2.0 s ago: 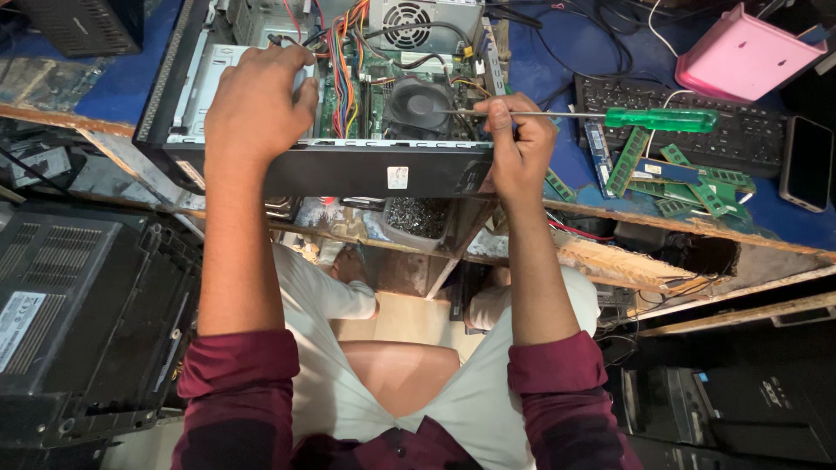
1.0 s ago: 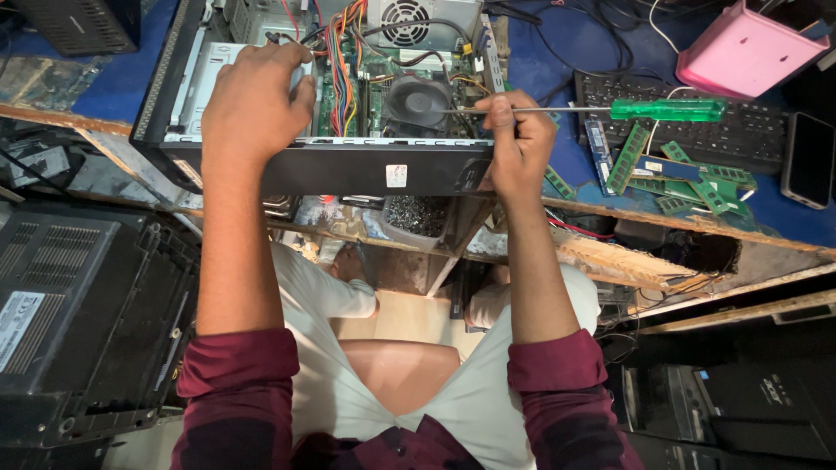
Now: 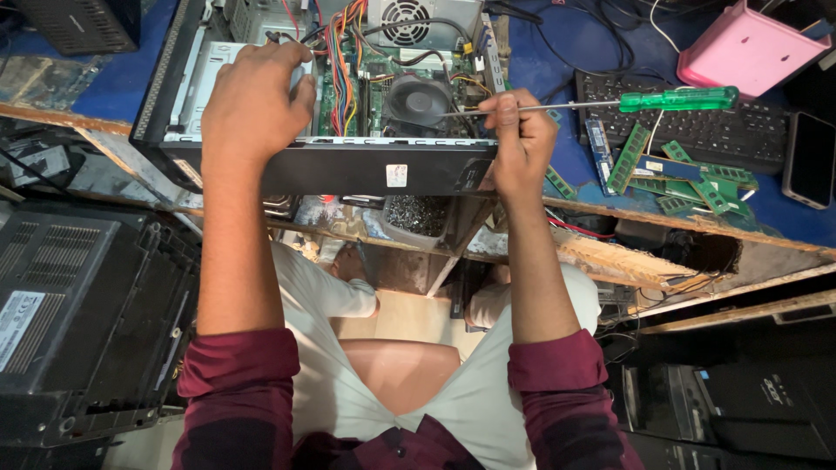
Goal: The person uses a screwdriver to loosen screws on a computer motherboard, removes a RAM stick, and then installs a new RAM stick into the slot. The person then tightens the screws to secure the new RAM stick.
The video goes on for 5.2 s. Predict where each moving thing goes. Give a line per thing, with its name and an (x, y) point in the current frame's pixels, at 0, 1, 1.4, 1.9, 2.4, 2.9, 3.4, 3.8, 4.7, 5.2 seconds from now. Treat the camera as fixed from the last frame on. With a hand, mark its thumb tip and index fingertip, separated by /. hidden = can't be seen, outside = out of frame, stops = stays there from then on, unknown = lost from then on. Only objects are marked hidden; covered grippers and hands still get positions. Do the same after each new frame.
green-handled screwdriver: (622, 103) (623, 103) (621, 101) (621, 102) (621, 101) (621, 101) (624, 97) (624, 97) (626, 99) (648, 90)
right hand: (505, 96)/(483, 108) (506, 97)/(485, 108) (506, 97)/(485, 109) (506, 97)/(484, 109) (506, 98)/(485, 113) (508, 98)/(484, 113) (512, 97)/(485, 114) (512, 97)/(485, 115) (510, 97)/(485, 114) (548, 90)/(517, 105)

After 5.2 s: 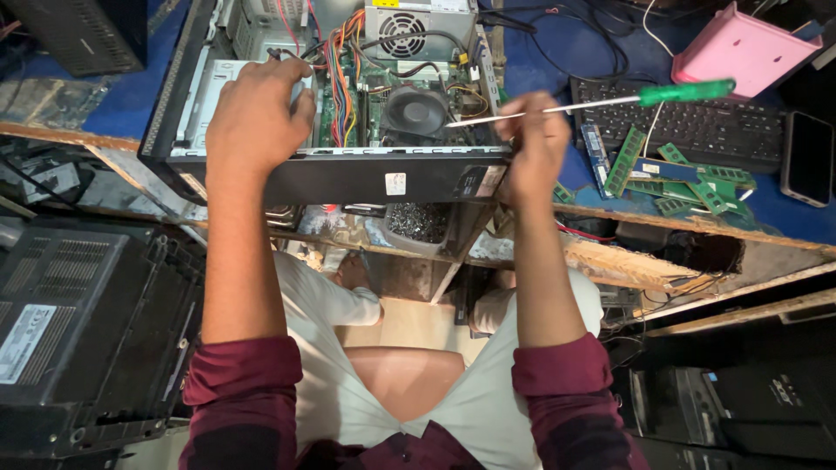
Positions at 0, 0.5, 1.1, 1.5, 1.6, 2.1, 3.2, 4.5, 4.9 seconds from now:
green-handled screwdriver: (634, 99) (548, 91) hidden hidden hidden hidden (534, 110) stops
green RAM stick: (363, 117) (363, 117) (363, 117) (363, 117) (363, 117) (363, 117) (358, 123) (358, 113) (353, 90)
left hand: (307, 95)/(304, 72) (307, 99)/(303, 75) (312, 103)/(307, 77) (312, 100)/(310, 76) (313, 103)/(310, 79) (313, 102)/(311, 85) (343, 196)/(348, 170) (353, 200)/(352, 170) (367, 168)/(345, 160)
right hand: (541, 98)/(512, 113) (569, 130)/(573, 124) (523, 82)/(519, 74) (514, 34)/(510, 37) (516, 35)/(512, 34) (519, 40)/(520, 45) (372, 99)/(377, 85) (370, 92)/(379, 86) (352, 46)/(369, 36)

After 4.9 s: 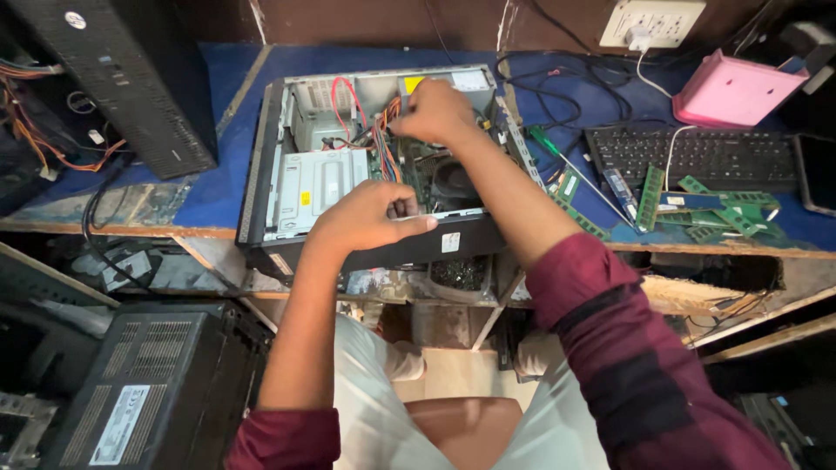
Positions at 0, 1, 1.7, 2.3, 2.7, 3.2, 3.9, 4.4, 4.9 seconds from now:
green RAM stick: (405, 159) (457, 114) (408, 171) (410, 175) (410, 176) (411, 177) (417, 190) (417, 191) (417, 201)
left hand: (430, 226)/(406, 220) (409, 215)/(418, 192) (399, 205)/(398, 195) (404, 219)/(401, 186) (402, 220)/(403, 185) (401, 221)/(399, 185) (402, 215)/(406, 189) (387, 193)/(406, 179) (377, 150)/(388, 106)
right hand: (398, 123)/(410, 112) (481, 87)/(489, 73) (413, 142)/(419, 128) (417, 150)/(422, 139) (418, 150)/(421, 141) (417, 150)/(421, 147) (418, 164)/(414, 157) (433, 225)/(424, 185) (433, 230)/(418, 191)

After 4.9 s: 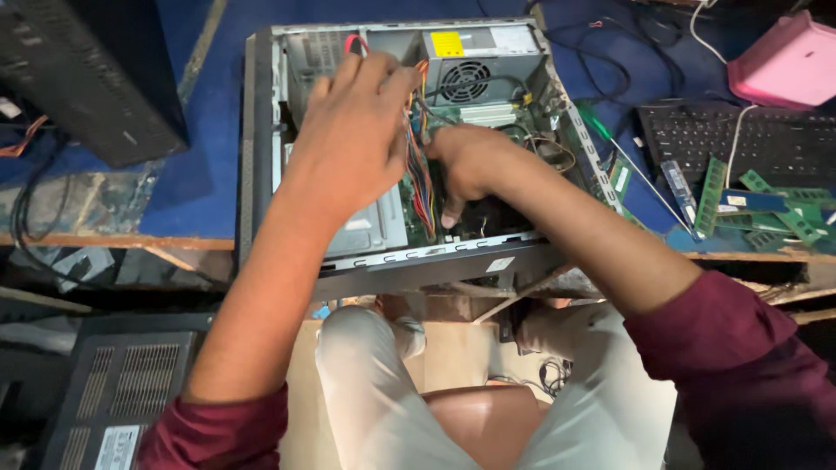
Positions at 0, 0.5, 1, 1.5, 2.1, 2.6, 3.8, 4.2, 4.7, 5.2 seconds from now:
black power cable: (567, 46) (567, 46) (585, 55) (600, 63) (564, 47) (553, 50) (583, 60) stops
left hand: (395, 140)/(411, 80) (400, 178)/(386, 129) (398, 187)/(373, 150) (397, 167)/(362, 133) (344, 149)/(250, 130) (360, 150)/(276, 122) (355, 152)/(282, 136) (351, 154)/(282, 136) stops
right hand: (456, 228)/(435, 175) (458, 217)/(438, 175) (520, 101)/(514, 79) (601, 93)/(596, 82) (571, 53)/(571, 32) (557, 58)/(557, 37) (613, 144)/(598, 115) (591, 195)/(585, 143) (593, 206)/(578, 156) (595, 203)/(577, 158)

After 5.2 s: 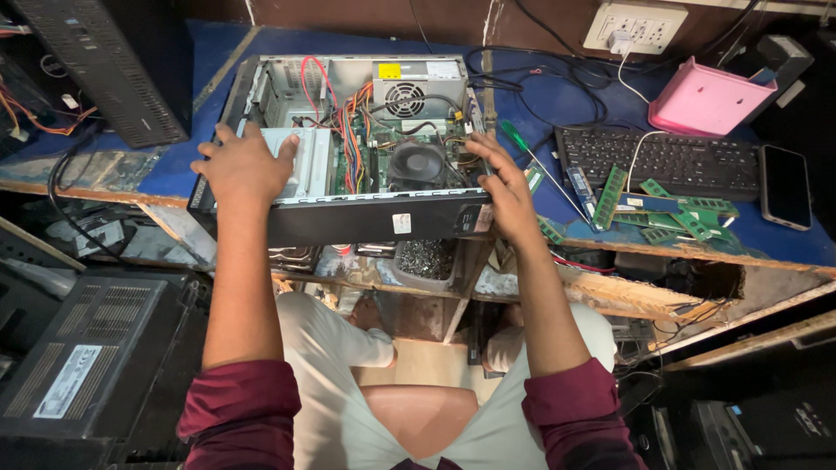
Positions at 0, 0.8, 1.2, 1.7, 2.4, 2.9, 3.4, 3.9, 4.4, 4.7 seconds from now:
left hand: (294, 144)/(249, 130) (293, 144)/(248, 131) (335, 118)/(325, 102) (608, 344)/(626, 272) (655, 364)/(668, 282) (444, 172)/(445, 132) (373, 156)/(362, 128) (377, 159)/(360, 132) (378, 164)/(363, 140) (366, 158)/(363, 135)
right hand: (483, 183)/(466, 146) (484, 184)/(467, 148) (484, 183)/(468, 149) (489, 186)/(472, 152) (489, 184)/(474, 151) (481, 161)/(475, 136) (474, 129)/(473, 114) (438, 159)/(458, 128) (440, 163)/(455, 124) (461, 153)/(452, 119)

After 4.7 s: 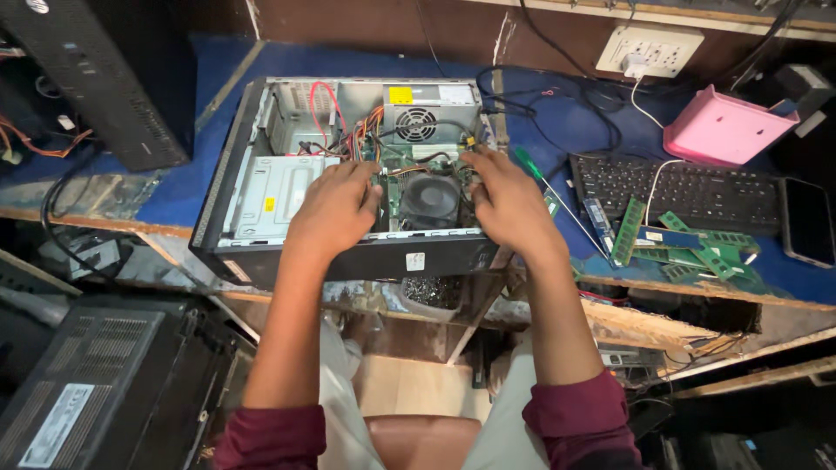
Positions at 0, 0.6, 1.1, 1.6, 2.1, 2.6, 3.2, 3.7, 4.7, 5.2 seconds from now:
green-handled screwdriver: (541, 178) (541, 178) (544, 180) (714, 79) (553, 103) (539, 104) (531, 104) stops
left hand: (377, 193)/(374, 168) (371, 180)/(371, 150) (376, 186)/(371, 155) stops
right hand: (476, 190)/(467, 154) (546, 172)/(542, 155) (557, 195)/(562, 188) (647, 91)/(635, 97) (513, 118)/(509, 115) (500, 119)/(495, 117) (494, 120)/(487, 118) stops

